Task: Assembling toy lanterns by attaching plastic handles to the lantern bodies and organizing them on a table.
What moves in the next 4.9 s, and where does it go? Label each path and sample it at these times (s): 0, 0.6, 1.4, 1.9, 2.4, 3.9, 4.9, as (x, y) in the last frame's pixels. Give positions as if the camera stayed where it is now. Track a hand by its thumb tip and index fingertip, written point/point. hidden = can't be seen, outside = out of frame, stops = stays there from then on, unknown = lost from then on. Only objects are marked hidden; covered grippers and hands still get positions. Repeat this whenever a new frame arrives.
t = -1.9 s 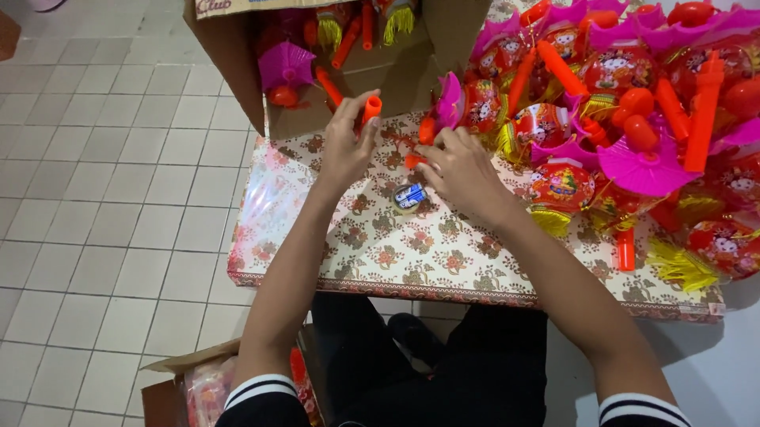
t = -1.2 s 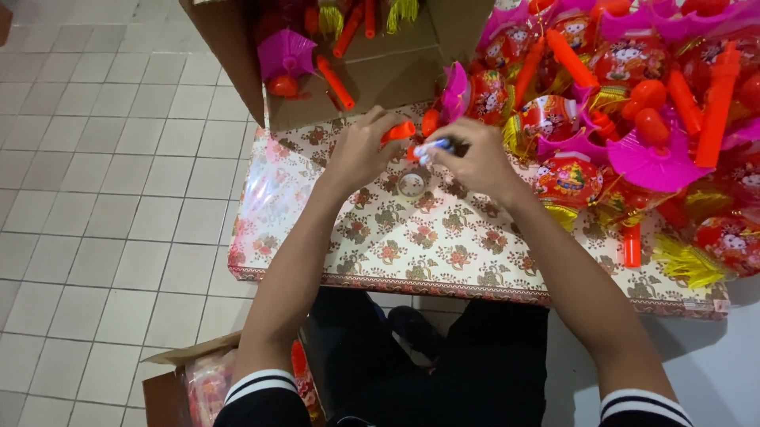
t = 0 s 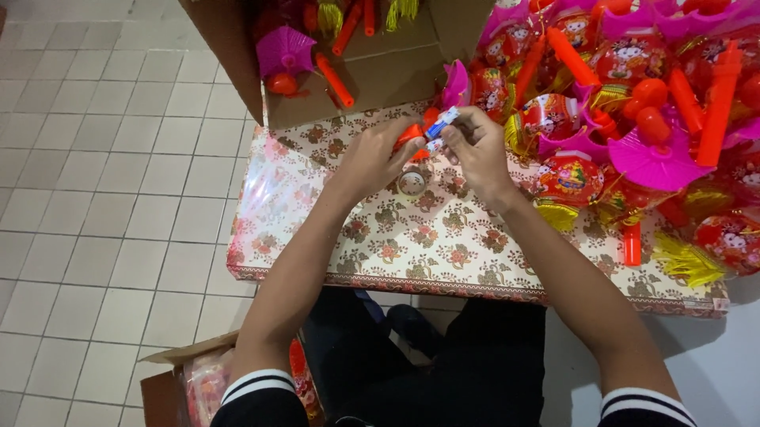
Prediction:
blue and white battery: (442, 122) (438, 129) (422, 139) hidden hidden hidden hidden
blue and white battery: (436, 145) (437, 153) (439, 147) (449, 125) hidden hidden hidden
left hand: (421, 141)/(422, 127) (425, 152)/(427, 138) (424, 144)/(420, 144) (424, 142)/(428, 133) (424, 155)/(426, 137) (409, 159)/(407, 151) (423, 155)/(408, 160)
right hand: (446, 128)/(444, 122) (438, 138)/(440, 128) (422, 151)/(423, 119) (451, 121)/(458, 111) (443, 124)/(435, 124) (421, 164)/(418, 149) (426, 154)/(419, 139)

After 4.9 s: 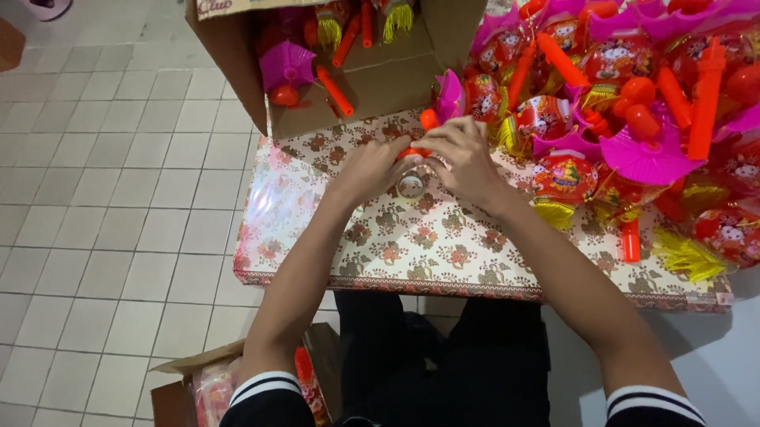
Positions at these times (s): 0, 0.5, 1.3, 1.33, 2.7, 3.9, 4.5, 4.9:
red plastic handle cap: (423, 152) (428, 146) (423, 147) (423, 147) (436, 141) (435, 141) (430, 145) (428, 142)
left hand: (420, 159)/(406, 164) (411, 160)/(416, 145) (409, 157)/(412, 149) (409, 157)/(412, 149) (408, 156)/(406, 141) (414, 151)/(419, 139) (413, 152)/(414, 143) (405, 162)/(404, 139)
right hand: (423, 158)/(416, 144) (423, 153)/(424, 139) (421, 154)/(420, 139) (421, 154)/(420, 139) (428, 146)/(428, 133) (428, 146)/(430, 134) (423, 150)/(424, 135) (418, 146)/(419, 132)

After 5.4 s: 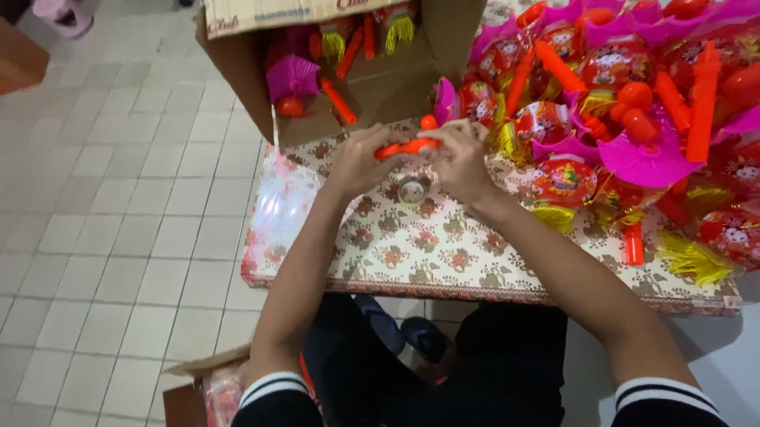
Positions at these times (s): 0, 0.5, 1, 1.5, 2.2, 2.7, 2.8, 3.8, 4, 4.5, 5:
red plastic handle tube: (395, 149) (395, 152) (400, 153) (398, 157) (397, 157) (407, 156) (411, 151) (405, 152) (398, 153) (406, 152) (413, 148)
left hand: (407, 159)/(405, 144) (409, 156)/(410, 143) (409, 163)/(411, 148) (410, 161)/(413, 152) (410, 159)/(410, 151) (421, 168)/(407, 155) (414, 158)/(415, 146) (417, 162)/(411, 152) (412, 161)/(411, 150) (414, 167)/(403, 160) (404, 151)/(401, 164)

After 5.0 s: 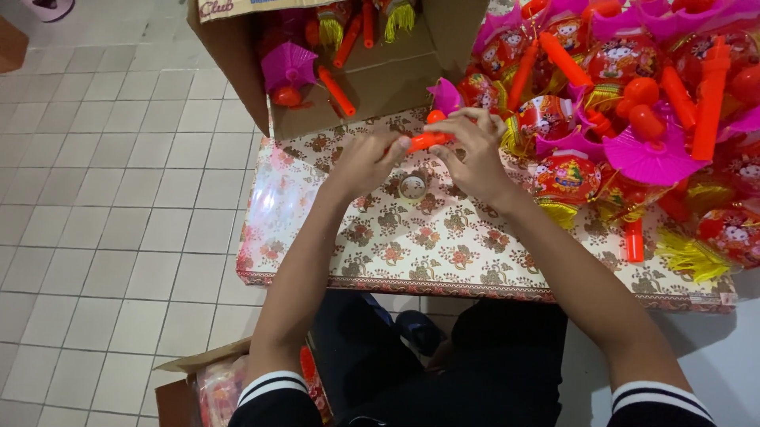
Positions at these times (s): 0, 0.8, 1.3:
left hand: (406, 145)/(402, 158) (420, 166)/(416, 144) (420, 149)/(424, 137)
right hand: (428, 146)/(427, 127) (429, 147)/(436, 138) (436, 134)/(439, 150)

